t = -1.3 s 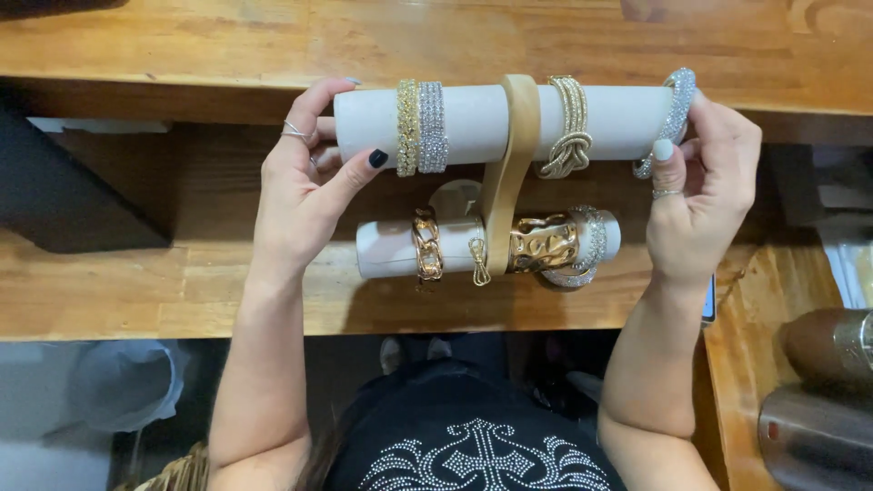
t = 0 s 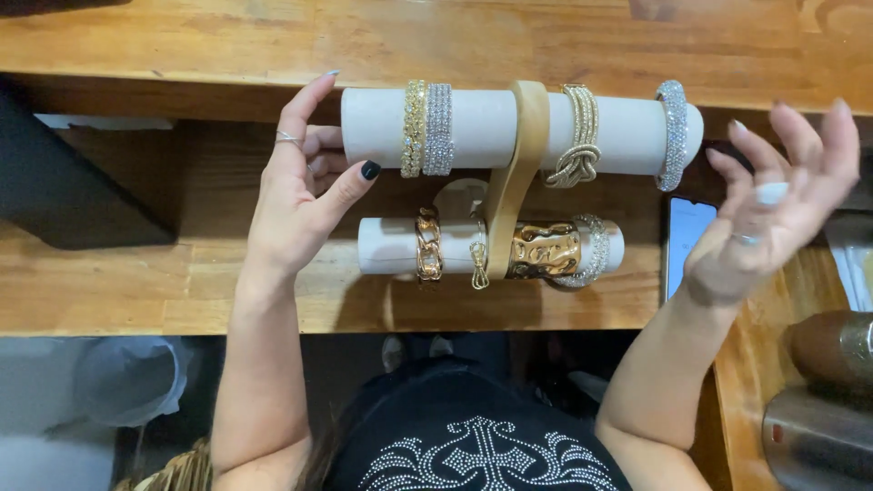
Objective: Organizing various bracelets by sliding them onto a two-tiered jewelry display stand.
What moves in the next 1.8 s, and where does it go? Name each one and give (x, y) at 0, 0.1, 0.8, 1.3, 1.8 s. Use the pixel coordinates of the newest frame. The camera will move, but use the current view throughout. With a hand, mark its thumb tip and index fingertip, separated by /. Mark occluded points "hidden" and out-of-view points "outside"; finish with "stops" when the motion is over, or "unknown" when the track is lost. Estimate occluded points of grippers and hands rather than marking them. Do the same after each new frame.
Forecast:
rhinestone bangle with gold lining: hidden hidden (764, 338) (439, 345) (353, 247)
left hand: (371, 169)/(325, 82) (362, 170)/(309, 83) (395, 333)/(373, 262) (418, 408)/(404, 279) (339, 265)/(351, 228)
right hand: (754, 188)/(821, 125) (789, 199)/(815, 179) (716, 339)/(725, 336) (499, 387)/(514, 346) (577, 277)/(625, 216)

